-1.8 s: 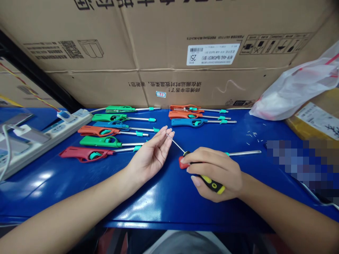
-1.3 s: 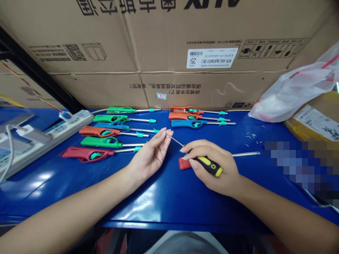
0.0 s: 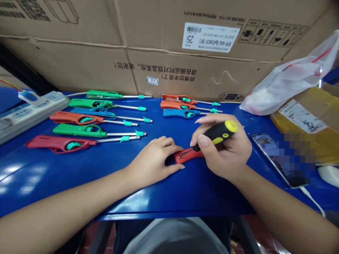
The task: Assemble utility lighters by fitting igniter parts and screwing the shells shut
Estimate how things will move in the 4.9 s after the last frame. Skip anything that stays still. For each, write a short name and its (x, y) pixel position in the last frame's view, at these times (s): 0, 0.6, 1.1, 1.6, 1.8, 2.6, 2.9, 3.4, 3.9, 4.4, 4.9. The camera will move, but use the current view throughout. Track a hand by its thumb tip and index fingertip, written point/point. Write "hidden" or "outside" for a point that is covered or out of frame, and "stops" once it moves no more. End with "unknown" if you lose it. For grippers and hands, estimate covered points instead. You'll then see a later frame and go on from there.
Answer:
black and yellow screwdriver: (211, 136) (206, 138) (205, 136) (198, 132) (190, 131) (195, 132) (192, 132) (199, 134) (194, 131) (193, 132) (194, 139)
right hand: (197, 136)/(200, 124) (191, 141)/(194, 129) (189, 136)/(195, 128) (195, 136)/(191, 104) (183, 140)/(178, 121) (183, 136)/(179, 119) (190, 133)/(176, 119) (185, 137)/(180, 115) (191, 134)/(179, 113) (193, 133)/(176, 116) (182, 145)/(172, 120)

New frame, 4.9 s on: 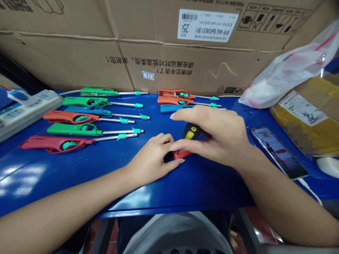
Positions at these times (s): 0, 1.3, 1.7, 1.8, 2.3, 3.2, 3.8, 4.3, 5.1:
black and yellow screwdriver: (190, 134) (187, 128) (186, 126) (194, 130) (185, 134) (186, 135) (180, 136) (178, 154) (187, 127)
red utility lighter: (186, 152) (192, 148) (191, 149) (187, 152) (185, 152) (185, 155) (195, 147) (193, 148) (189, 148)
right hand: (178, 141)/(167, 115) (186, 131)/(166, 114) (188, 127)/(166, 110) (178, 134)/(172, 119) (177, 143)/(165, 116) (173, 146)/(164, 123) (173, 151)/(162, 124) (159, 160)/(157, 140) (182, 139)/(166, 108)

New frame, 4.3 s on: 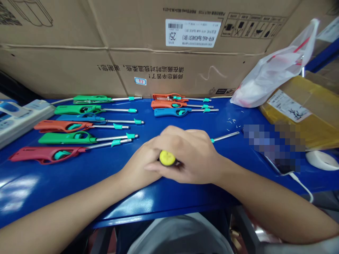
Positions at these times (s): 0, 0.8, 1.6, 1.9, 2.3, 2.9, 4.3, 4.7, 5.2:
black and yellow screwdriver: (168, 157) (175, 131) (240, 83) (210, 108) (201, 113) (207, 117) (188, 120) (191, 119) (195, 118)
red utility lighter: (186, 149) (183, 150) (181, 148) (179, 142) (176, 138) (155, 112) (174, 112) stops
blue lighter shell base: (172, 112) (172, 112) (172, 112) (172, 112) (173, 112) (178, 123) (174, 142) (174, 143) (173, 152)
blue lighter shell cover: (172, 111) (172, 111) (172, 111) (172, 111) (173, 111) (177, 122) (173, 141) stops
metal nozzle tube with wired igniter: (205, 110) (205, 110) (205, 110) (205, 110) (199, 110) (204, 126) (213, 141) (214, 142) (201, 146)
teal lighter trigger: hidden hidden hidden hidden hidden (182, 124) (181, 142) (182, 142) (184, 149)
right hand: (149, 165)/(147, 145) (171, 143)/(153, 114) (231, 76)/(220, 71) (204, 109)/(202, 108) (198, 114)/(194, 111) (201, 126)/(199, 126) (190, 123)/(182, 120) (192, 122)/(185, 120) (185, 127)/(187, 133)

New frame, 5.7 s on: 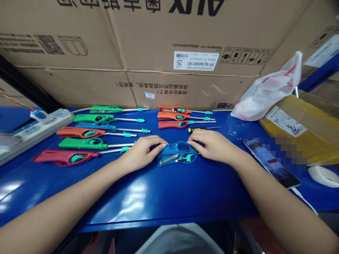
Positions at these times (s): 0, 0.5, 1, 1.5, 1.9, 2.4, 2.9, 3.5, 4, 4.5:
blue lighter shell base: (178, 159) (178, 158) (181, 155) (180, 153) (180, 149) (175, 148) stops
blue lighter shell cover: (176, 148) (183, 174) (180, 175) stops
metal nozzle tube with wired igniter: (200, 153) (199, 153) (196, 150) (202, 158) (210, 156) (204, 145) (202, 149) (201, 153) stops
clear fuel tank: (168, 160) (172, 158) (169, 153) (170, 166) (169, 167) (169, 159) (168, 158) (170, 164) (169, 156) (171, 157)
teal lighter trigger: (188, 158) (187, 156) (187, 151) (191, 165) (191, 166) (190, 158) (190, 158) (190, 158) (194, 156) (194, 157)
left hand: (167, 145)/(169, 148) (173, 170)/(174, 172) (171, 156)/(173, 152) (171, 158)/(174, 158) (166, 150)/(173, 148) (169, 157)/(165, 161) (165, 152)/(167, 151) (172, 157)/(170, 153) (173, 157)/(172, 156) (172, 159)/(176, 159)
right hand: (190, 142)/(191, 146) (194, 155)/(191, 155) (194, 150)/(192, 151) (202, 161)/(196, 163) (207, 156)/(200, 153) (200, 148)/(201, 152) (198, 148)/(196, 150) (190, 154)/(188, 152) (182, 158)/(183, 157) (183, 160)/(186, 161)

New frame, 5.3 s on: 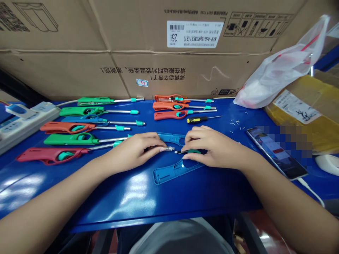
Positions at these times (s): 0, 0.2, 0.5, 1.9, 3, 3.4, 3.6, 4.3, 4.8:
blue lighter shell cover: (177, 170) (177, 170) (177, 170) (177, 170) (177, 170) (177, 170) (177, 170) (182, 167) (178, 161)
metal nozzle tube with wired igniter: (200, 150) (201, 147) (204, 144) (202, 146) (203, 145) (199, 144) (198, 146) (213, 145) (213, 145)
teal lighter trigger: (193, 152) (193, 150) (193, 150) (192, 150) (191, 148) (191, 147) (191, 148) (191, 140) (175, 150)
left hand: (164, 149)/(169, 150) (164, 150)/(167, 147) (164, 150)/(168, 146) (166, 151)/(169, 148) (165, 150)/(169, 148) (165, 149)/(169, 147) (168, 151)/(170, 143) (168, 175)/(171, 165) (175, 168)/(170, 153)
right hand: (185, 158)/(183, 156) (191, 142)/(192, 146) (193, 147)/(195, 148) (182, 150)/(173, 150) (182, 149)/(174, 147) (193, 141)/(194, 142) (191, 145)/(195, 148) (190, 142)/(193, 140) (177, 153)/(173, 149)

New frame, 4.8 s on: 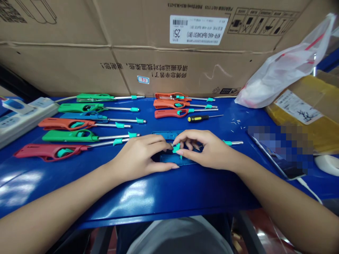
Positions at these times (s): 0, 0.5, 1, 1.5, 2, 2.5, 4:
metal nozzle tube with wired igniter: (215, 144) (215, 144) (211, 144) (204, 136) (199, 139) (189, 148) (187, 149)
teal lighter trigger: (176, 148) (172, 149) (169, 154) (170, 153) stops
left hand: (176, 167)/(171, 152) (172, 152)/(173, 152) (170, 154)/(160, 160) (168, 156)/(158, 161) (168, 149)/(161, 154) (173, 146)/(174, 137) (176, 144)/(176, 137)
right hand: (178, 151)/(174, 148) (185, 137)/(178, 135) (207, 145)/(205, 145) (201, 138)/(198, 141) (196, 141)/(195, 142) (181, 138)/(182, 150) (178, 139)/(180, 150)

